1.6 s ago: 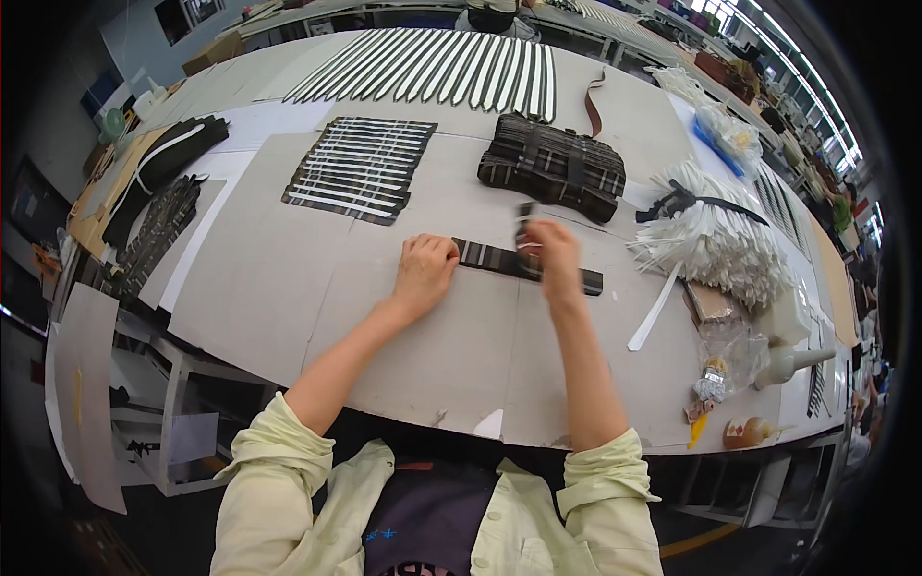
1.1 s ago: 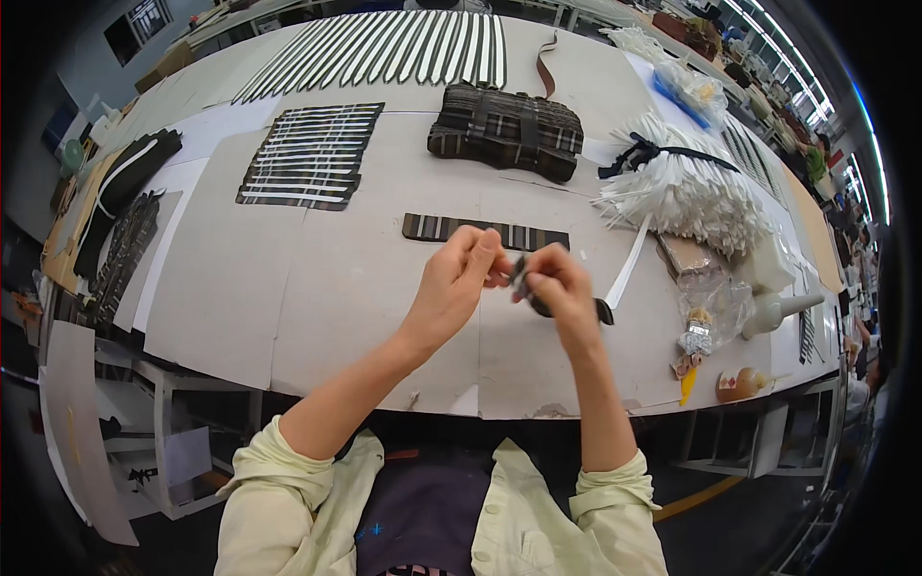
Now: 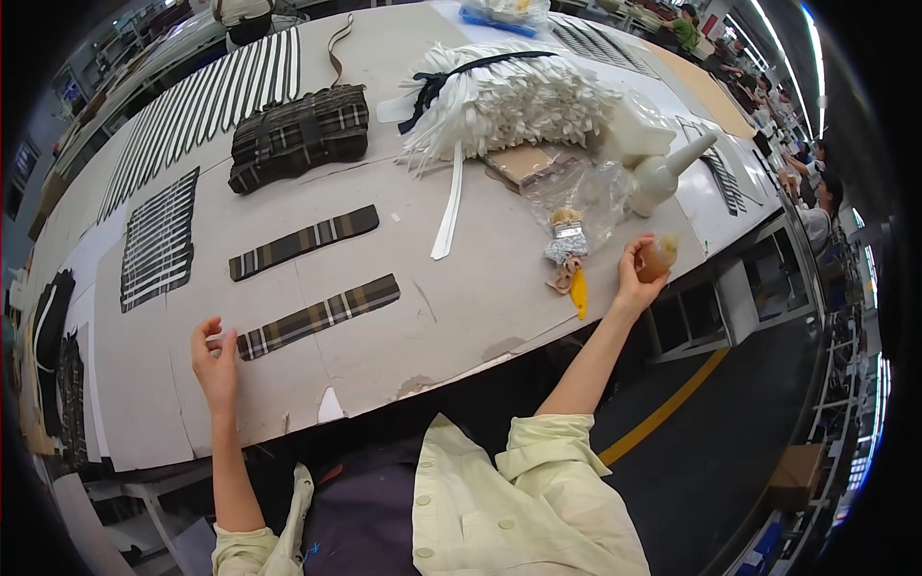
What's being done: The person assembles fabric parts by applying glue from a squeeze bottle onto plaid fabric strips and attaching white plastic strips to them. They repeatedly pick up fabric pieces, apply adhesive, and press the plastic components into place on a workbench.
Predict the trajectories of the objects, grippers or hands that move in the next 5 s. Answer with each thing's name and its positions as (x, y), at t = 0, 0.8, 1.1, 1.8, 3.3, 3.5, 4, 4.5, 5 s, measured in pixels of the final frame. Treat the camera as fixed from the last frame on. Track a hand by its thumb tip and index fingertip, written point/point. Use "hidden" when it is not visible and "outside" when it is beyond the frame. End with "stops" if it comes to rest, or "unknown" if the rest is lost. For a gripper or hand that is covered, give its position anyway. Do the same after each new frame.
amber glue squeeze bottle: (657, 258) (276, 337) (227, 365) (241, 378) (310, 350) (264, 378) (300, 382) (365, 359) (615, 279)
left hand: (224, 333)/(218, 327) (235, 374)/(230, 368) (254, 375)/(245, 359) (253, 375)/(245, 360) (252, 375)/(243, 360) (252, 376)/(244, 361) (250, 375)/(243, 360) (245, 376)/(241, 361) (240, 373)/(233, 354)
right hand: (670, 270)/(650, 241) (332, 358)/(359, 294) (278, 387)/(296, 329) (275, 392)/(289, 350) (328, 358)/(352, 315) (276, 387)/(299, 348) (306, 390)/(332, 356) (355, 370)/(394, 340) (619, 269)/(664, 256)

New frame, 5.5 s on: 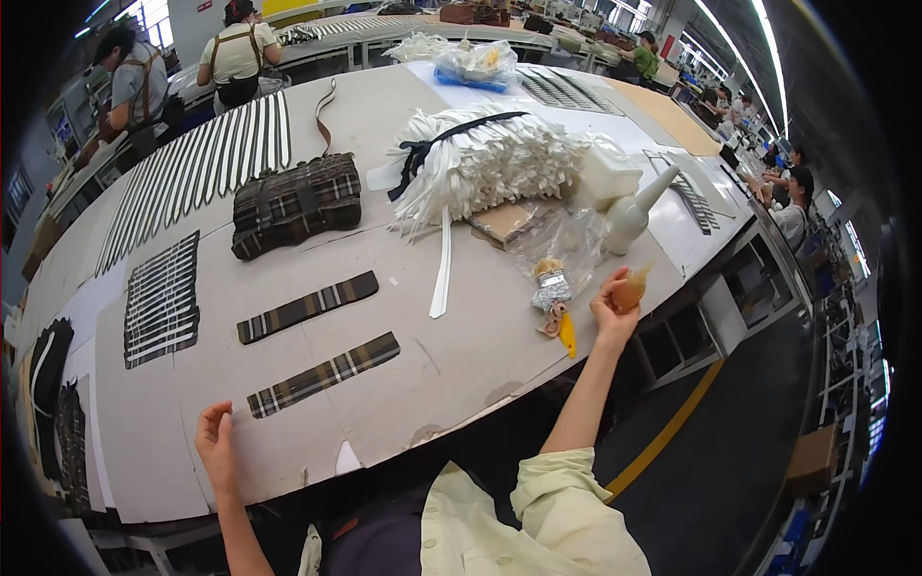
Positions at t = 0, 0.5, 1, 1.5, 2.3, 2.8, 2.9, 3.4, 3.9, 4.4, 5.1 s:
thin white plastic strip: hidden hidden (454, 269) (454, 249) (411, 286) (396, 301) (366, 287) (367, 365) (322, 415) (323, 384) (323, 383)
thin white plastic strip: hidden hidden hidden (464, 218) (425, 288) (473, 238) (480, 231) (492, 276) stops
left hand: (221, 418)/(222, 411) (224, 416)/(222, 417) (314, 371)/(307, 371) (437, 284)/(433, 280) (403, 288)/(400, 283) (391, 298)/(394, 295) (374, 302)/(379, 297) (351, 376)/(355, 376) (261, 436)/(263, 436) (258, 411)/(257, 415) (258, 411)/(257, 414)
right hand: (637, 288)/(628, 268) (460, 248)/(458, 252) (457, 241)/(454, 243) (475, 251)/(475, 253) (414, 283)/(418, 279) (447, 257)/(450, 253) (468, 245)/(474, 240) (381, 330)/(374, 343) (388, 370)/(386, 370) (391, 346)/(394, 345) (391, 348)/(392, 347)

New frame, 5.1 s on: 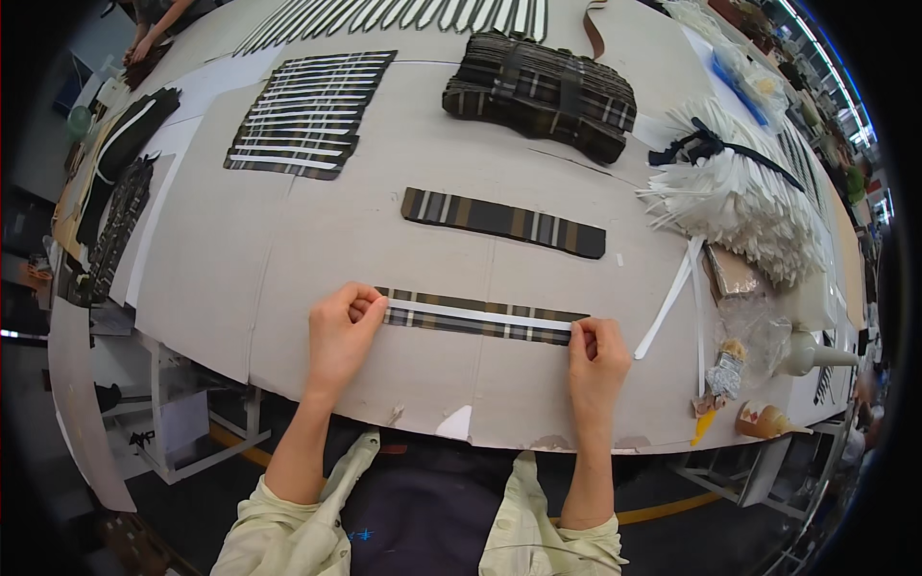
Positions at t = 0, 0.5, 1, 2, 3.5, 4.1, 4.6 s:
plaid fabric strip: (483, 318) (483, 318) (483, 318) (483, 318) (483, 318) (483, 316) (344, 261)
thin white plastic strip: (481, 315) (483, 315) (482, 313) (479, 310) (482, 313) (484, 312) (351, 258)
left hand: (383, 301)/(378, 302) (385, 300)/(379, 302) (382, 299)/(375, 299) (503, 348)/(527, 321) (368, 326)/(362, 311) (383, 315)/(374, 311) (261, 261)/(255, 257)
right hand: (579, 328)/(581, 330) (580, 330)/(582, 332) (576, 328)/(580, 330) (593, 327)/(600, 318) (590, 356)/(587, 330) (594, 311)/(601, 312) (478, 253)/(486, 248)

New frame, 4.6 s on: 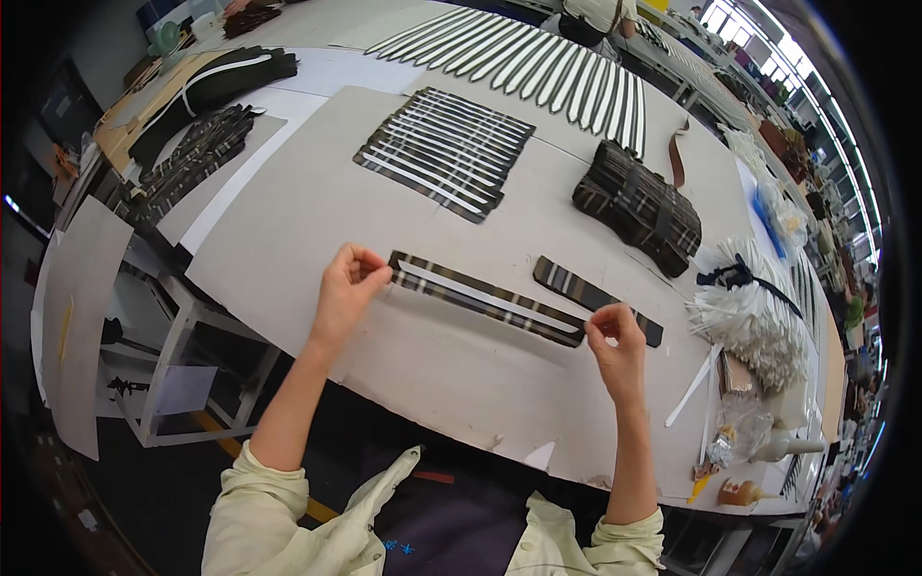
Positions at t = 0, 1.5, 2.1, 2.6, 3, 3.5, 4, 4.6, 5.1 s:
plaid fabric strip: (487, 300) (413, 195) stops
plaid fabric strip: (599, 300) (599, 300) (599, 300) (599, 300) (599, 300) (599, 300) (599, 300) (599, 305) (754, 379)
thin white plastic strip: (487, 298) (413, 192) stops
left hand: (385, 270)/(378, 263) (342, 167)/(340, 157) (440, 246)/(441, 240) (569, 359)/(565, 351) (555, 366)/(558, 359) (535, 359)/(530, 359) (508, 343)/(505, 353) (522, 285)/(513, 296) (529, 278)/(529, 276)
right hand: (585, 323)/(593, 321) (528, 257)/(531, 248) (566, 325)/(565, 313) (588, 360)/(582, 348) (573, 360)/(570, 352) (548, 354)/(547, 342) (570, 302)/(569, 300) (559, 278)/(561, 276) (789, 392)/(784, 353)

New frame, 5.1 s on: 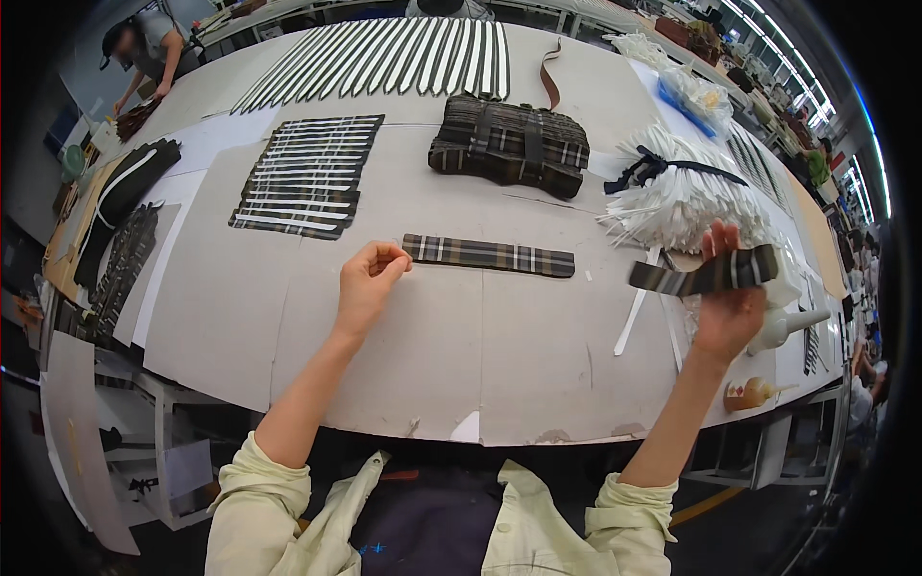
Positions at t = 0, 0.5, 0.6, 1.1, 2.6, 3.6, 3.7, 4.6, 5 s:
plaid fabric strip: (705, 274) (543, 354) (534, 352) (501, 345) (424, 327) stops
amber glue squeeze bottle: (749, 393) (749, 393) (749, 393) (749, 393) (749, 393) (724, 417) (718, 417) (560, 366) (571, 375)
left hand: (402, 259)/(403, 257) (404, 328)/(412, 324) (399, 331)/(408, 326) (399, 355)/(417, 345) (340, 316)/(332, 293) (322, 304)/(308, 275) (320, 303)/(303, 276) unknown
right hand: (751, 274)/(729, 232) (480, 344)/(481, 338) (475, 342)/(474, 334) (426, 349)/(427, 343) (709, 435)/(713, 430) (729, 435)/(748, 397) (719, 430)/(742, 391) (560, 397)/(580, 337) (573, 402)/(581, 339)

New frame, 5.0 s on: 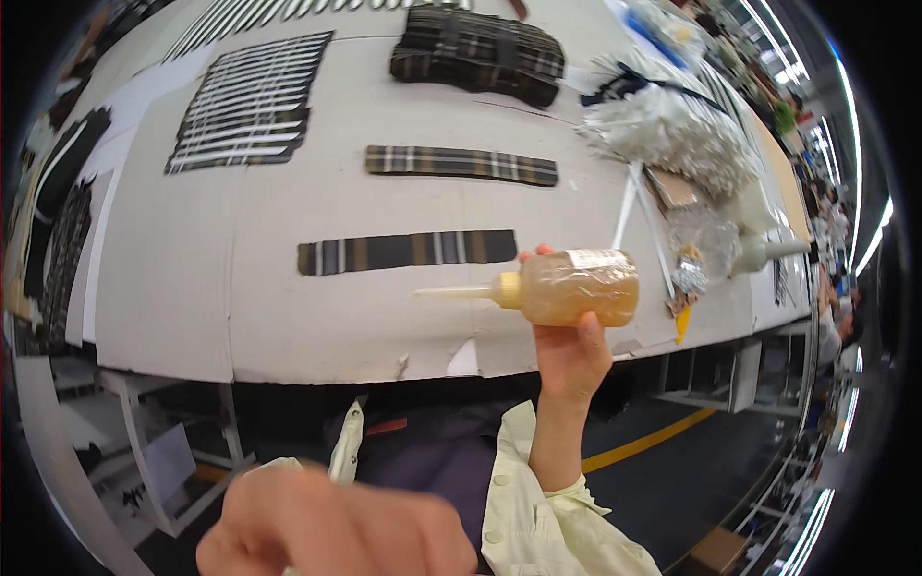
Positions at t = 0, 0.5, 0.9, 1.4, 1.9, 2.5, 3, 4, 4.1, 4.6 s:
amber glue squeeze bottle: (576, 288) (575, 284) (567, 283) (527, 269) (466, 264) (715, 361) (710, 385) (679, 383) (675, 384) (666, 387)
crumpled silvery wad: (686, 286) (686, 286) (686, 286) (686, 286) (686, 286) (686, 286) (686, 286) (670, 295) stops
left hand: outside (176, 558)/(208, 565) unknown
right hand: (590, 316)/(582, 248) (582, 315)/(570, 250) (579, 308)/(560, 249) (510, 311)/(523, 224) (438, 285)/(470, 227) (717, 370)/(727, 344) (709, 382)/(724, 377) (676, 377)/(692, 377) (669, 379)/(688, 381) (657, 379)/(681, 383)

